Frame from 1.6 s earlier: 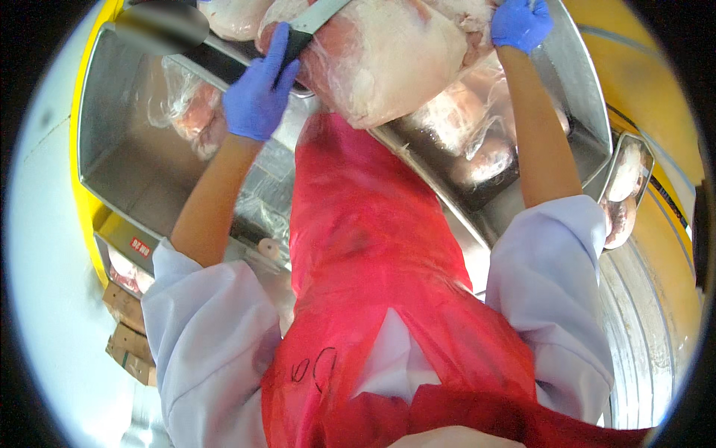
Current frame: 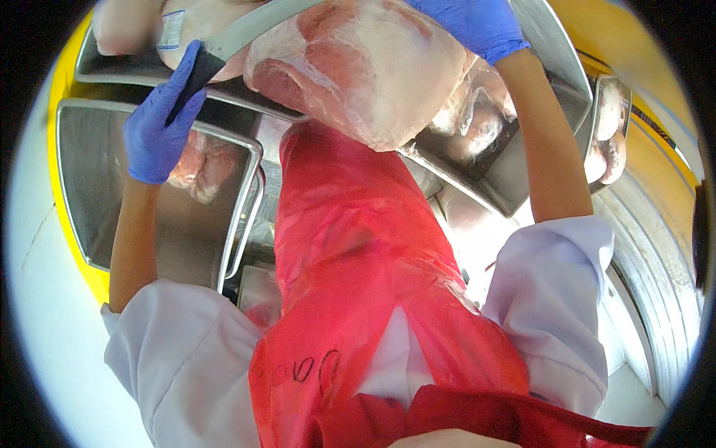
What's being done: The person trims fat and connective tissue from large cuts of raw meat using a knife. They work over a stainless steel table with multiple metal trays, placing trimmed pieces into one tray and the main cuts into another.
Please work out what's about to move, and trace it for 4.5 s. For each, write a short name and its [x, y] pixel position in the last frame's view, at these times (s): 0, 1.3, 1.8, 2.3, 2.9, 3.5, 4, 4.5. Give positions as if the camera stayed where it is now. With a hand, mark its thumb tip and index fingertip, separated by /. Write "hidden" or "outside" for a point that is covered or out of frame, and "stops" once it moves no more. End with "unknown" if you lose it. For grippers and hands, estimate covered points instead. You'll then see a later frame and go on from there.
black-handled butcher knife: [229, 40] [255, 53] [271, 36] [289, 48] [252, 76] [271, 62] [281, 52] [289, 79]
clear plastic meat wrapping: [453, 62] [457, 41] [464, 15] [460, 7] outside [493, 7] [458, 2] outside
left hand: [195, 93]/[194, 53] [231, 104]/[227, 59] [233, 77]/[228, 44] [278, 99]/[263, 63] [247, 121]/[235, 102] [249, 104]/[235, 82] [271, 91]/[253, 75] [303, 128]/[283, 115]

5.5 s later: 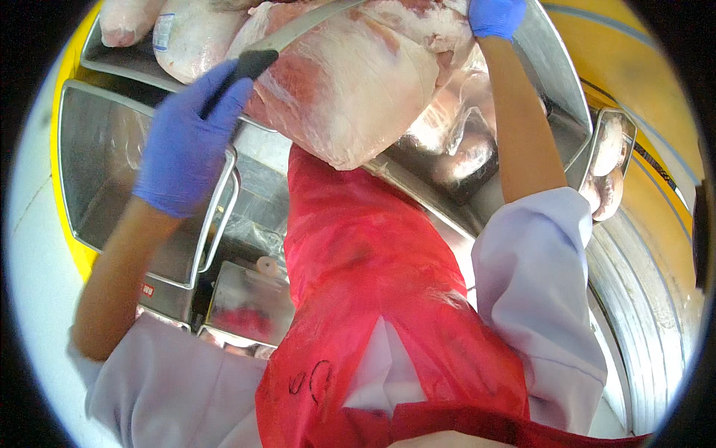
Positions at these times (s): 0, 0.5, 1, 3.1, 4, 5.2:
black-handled butcher knife: [277, 43] [298, 63] hidden hidden [240, 36] [274, 14]
clear plastic meat wrapping: [450, 22] [453, 20] [442, 0] outside [267, 2] outside
left hand: [242, 90]/[238, 64] [291, 114]/[270, 84] outside unknown
right hand: outside outside outside outside outside [501, 11]/[498, 9]

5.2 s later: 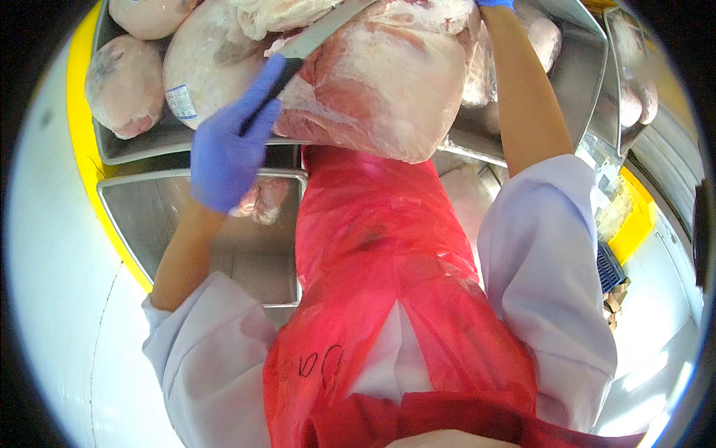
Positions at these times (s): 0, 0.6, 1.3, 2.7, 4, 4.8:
black-handled butcher knife: [300, 47] [296, 37] hidden hidden [294, 76] hidden
clear plastic meat wrapping: [280, 16] [282, 12] [269, 2] [302, 10] [286, 21] [290, 16]
left hand: [280, 100]/[287, 57] [274, 87]/[287, 56] unknown

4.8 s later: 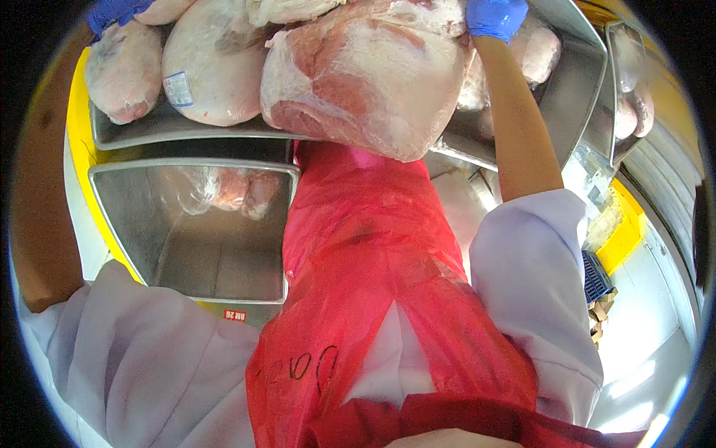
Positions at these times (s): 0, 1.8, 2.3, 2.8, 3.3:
black-handled butcher knife: hidden [158, 171] [145, 115] [311, 174] [399, 276]
clear plastic meat wrapping: [293, 10] outside [590, 23] [652, 134] [630, 88]
left hand: outside [171, 230]/[162, 214] [153, 174]/[141, 151] [311, 245]/[296, 223] [399, 299]/[377, 282]

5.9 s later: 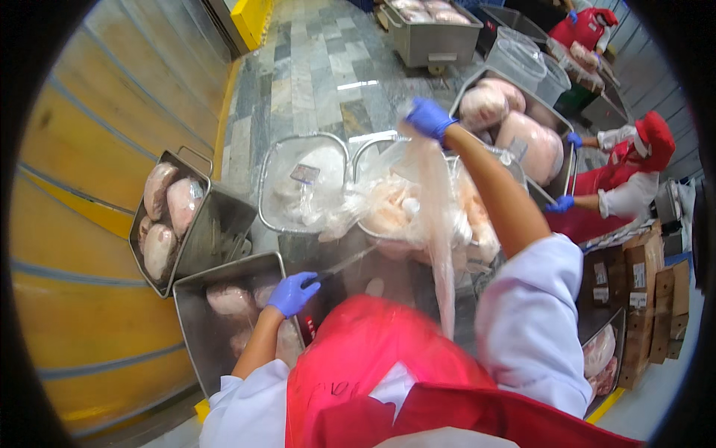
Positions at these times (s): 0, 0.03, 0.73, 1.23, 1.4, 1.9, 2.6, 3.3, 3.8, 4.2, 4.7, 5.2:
black-handled butcher knife: [336, 269] [329, 271] [326, 265] [340, 251] [344, 251] [352, 244] [336, 251] [312, 276] [330, 358] [324, 427] outside outside
clear plastic meat wrapping: [431, 196] [420, 203] [400, 227] [381, 231] [398, 239] [498, 221] [444, 153] [396, 215] [399, 205] [394, 191] hidden hidden
left hand: [316, 286]/[313, 272] [314, 286]/[311, 274] [311, 275]/[309, 266] [319, 259]/[318, 252] [321, 257]/[319, 251] [330, 247]/[329, 241] [316, 258]/[314, 250] [299, 297]/[297, 292] [345, 376]/[333, 375] [353, 432]/[336, 437] outside outside
right hand: [401, 119]/[404, 112] [396, 139]/[399, 131] [404, 291]/[424, 276] [416, 357]/[416, 360] [452, 347]/[454, 346] [577, 231]/[586, 222] [476, 17]/[478, 0] [407, 225]/[410, 212] [416, 219]/[421, 218] [415, 208]/[420, 209] [388, 185]/[396, 183] [346, 193]/[357, 184]

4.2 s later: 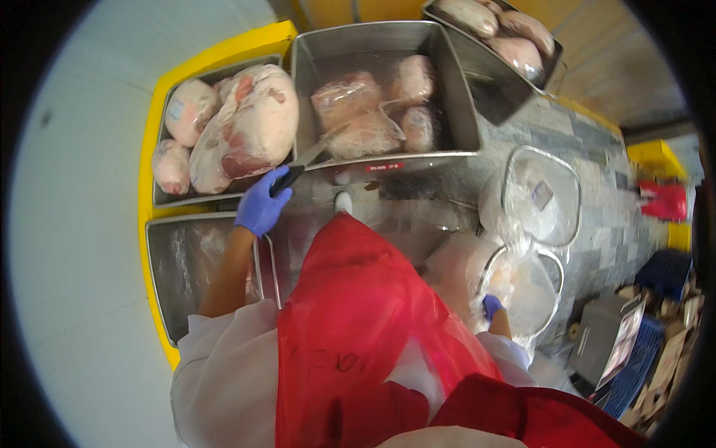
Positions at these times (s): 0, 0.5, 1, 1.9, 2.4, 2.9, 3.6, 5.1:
black-handled butcher knife: [307, 160] [142, 123] [197, 135] stops
large raw pork leg: [260, 121] [260, 121] [260, 121] [265, 115] [277, 127] [283, 137] [313, 142] [331, 204]
left hand: [288, 191]/[283, 169] [122, 145]/[125, 137] [191, 145]/[187, 145] [246, 106]/[237, 94] [252, 108]/[256, 93] [249, 105]/[252, 100] [283, 180]/[294, 173] [312, 277]/[314, 260]
right hand: [479, 298]/[476, 303] [516, 284]/[515, 291] [526, 243]/[529, 256] [430, 127]/[437, 130] [369, 104]/[374, 113] [298, 73]/[303, 64] [321, 67]/[316, 75] [313, 126]/[311, 133]

